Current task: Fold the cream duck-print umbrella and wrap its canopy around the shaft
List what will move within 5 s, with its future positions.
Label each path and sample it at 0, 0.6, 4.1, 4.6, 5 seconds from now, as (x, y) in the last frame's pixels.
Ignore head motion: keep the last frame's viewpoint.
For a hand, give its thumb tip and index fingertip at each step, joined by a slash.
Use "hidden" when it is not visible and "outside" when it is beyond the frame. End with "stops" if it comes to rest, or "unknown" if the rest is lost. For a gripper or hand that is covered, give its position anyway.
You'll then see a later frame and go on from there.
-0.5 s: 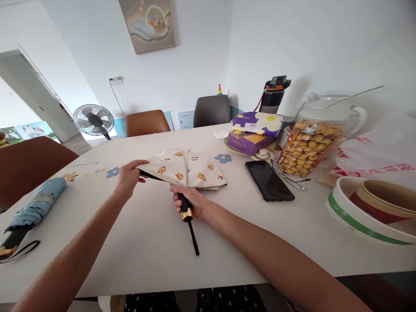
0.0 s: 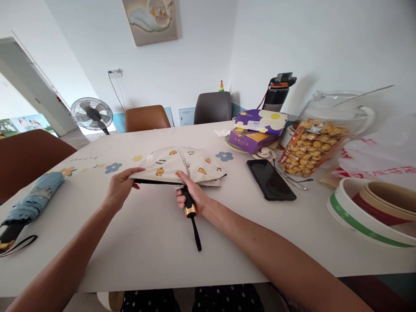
cream duck-print umbrella: (184, 172) (182, 172) (172, 164) (164, 170) (177, 161)
right hand: (181, 170)/(178, 184) (175, 176)/(179, 184) (177, 182)/(166, 182) (167, 191)/(162, 194) (168, 189)/(179, 195)

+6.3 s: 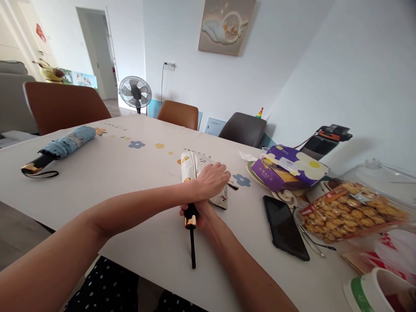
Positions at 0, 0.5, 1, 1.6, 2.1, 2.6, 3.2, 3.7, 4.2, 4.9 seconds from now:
left hand: (219, 178)/(222, 182) (178, 158)/(175, 161) (166, 181)/(166, 180) (198, 151)/(191, 148) (183, 158)/(180, 158) (185, 156)/(182, 159) (189, 155)/(191, 151) (186, 194)/(192, 191) (182, 191)/(183, 194) (178, 193)/(180, 199)
right hand: (184, 189)/(185, 191) (180, 185)/(185, 192) (193, 176)/(192, 191) (184, 184)/(188, 194) (185, 183)/(181, 191) (183, 184)/(181, 194) (184, 183)/(186, 192) (187, 179)/(184, 190) (187, 180)/(184, 191) (182, 185)/(184, 192)

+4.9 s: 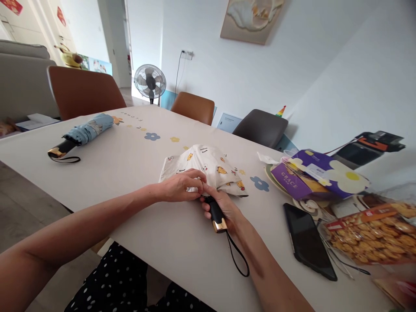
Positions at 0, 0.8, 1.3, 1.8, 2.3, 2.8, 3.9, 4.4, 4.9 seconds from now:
cream duck-print umbrella: (205, 172) (214, 170) (222, 167) (219, 167) (215, 173) (213, 170) (218, 171) (215, 173) (218, 175)
left hand: (197, 192)/(199, 198) (216, 153)/(212, 143) (212, 152)/(203, 143) (218, 159)/(211, 156) (216, 163)/(213, 165) (216, 164)/(214, 166) (197, 142)/(193, 148) (216, 158)/(218, 170) (207, 155)/(203, 152)
right hand: (202, 185)/(203, 191) (207, 185)/(208, 193) (211, 182)/(213, 188) (208, 183)/(209, 191) (205, 185)/(199, 192) (200, 188)/(202, 193) (206, 186)/(208, 195) (202, 187)/(198, 192) (199, 189)/(202, 193)

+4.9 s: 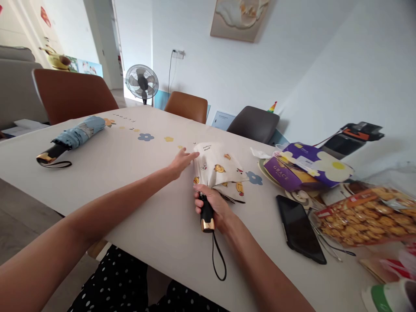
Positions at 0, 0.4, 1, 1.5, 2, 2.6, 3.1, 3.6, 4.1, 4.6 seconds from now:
cream duck-print umbrella: (211, 172) (211, 181) (214, 175) (207, 170) (208, 170) (208, 172) (212, 171) stops
left hand: (200, 153)/(196, 150) (230, 173)/(242, 176) (227, 145)/(233, 150) (168, 153)/(170, 150) (173, 145)/(171, 144) (176, 149)/(188, 147) (207, 189)/(208, 194) (211, 183)/(205, 188) (207, 183)/(203, 186) (210, 179)/(209, 182)
right hand: (194, 186)/(197, 190) (194, 186)/(197, 189) (195, 184)/(198, 188) (208, 173)/(201, 186) (206, 173)/(201, 187) (206, 173)/(202, 188) (210, 174)/(201, 187) stops

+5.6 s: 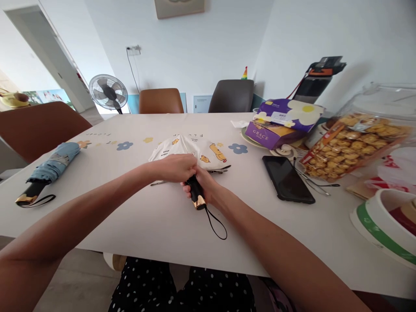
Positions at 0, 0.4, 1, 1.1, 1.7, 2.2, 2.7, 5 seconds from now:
cream duck-print umbrella: (190, 153) (189, 154) (188, 155) (187, 154) (191, 155) (186, 157) (178, 157) (160, 167)
left hand: (192, 171)/(187, 173) (187, 174)/(188, 172) (184, 175)/(184, 178) (182, 174)/(183, 176) (176, 141)/(174, 131) (181, 139)/(180, 138) (174, 138)/(175, 141) unknown
right hand: (187, 166)/(187, 173) (190, 160)/(185, 173) (187, 157)/(184, 173) (182, 163)/(183, 172) (181, 172)/(183, 180) (174, 181)/(179, 186) (169, 182)/(176, 187) (159, 199)/(157, 198)

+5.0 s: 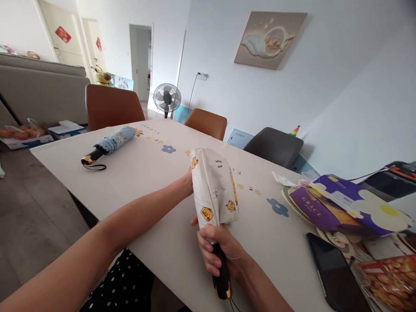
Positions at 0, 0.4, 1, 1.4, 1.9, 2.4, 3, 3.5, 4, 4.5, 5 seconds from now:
cream duck-print umbrella: (212, 195) (244, 190) (236, 202) (236, 206) (243, 205) (234, 197) (232, 194) (234, 197) (235, 198) (226, 195) (237, 192)
right hand: (202, 229)/(196, 224) (211, 212)/(214, 226) (218, 208)/(221, 214) (218, 209)/(219, 215) (217, 209)/(220, 213) (217, 207)/(220, 210) (226, 198)/(222, 209) (220, 208)/(224, 213) (216, 214)/(223, 219) (211, 218)/(218, 225) (218, 219)/(222, 222)

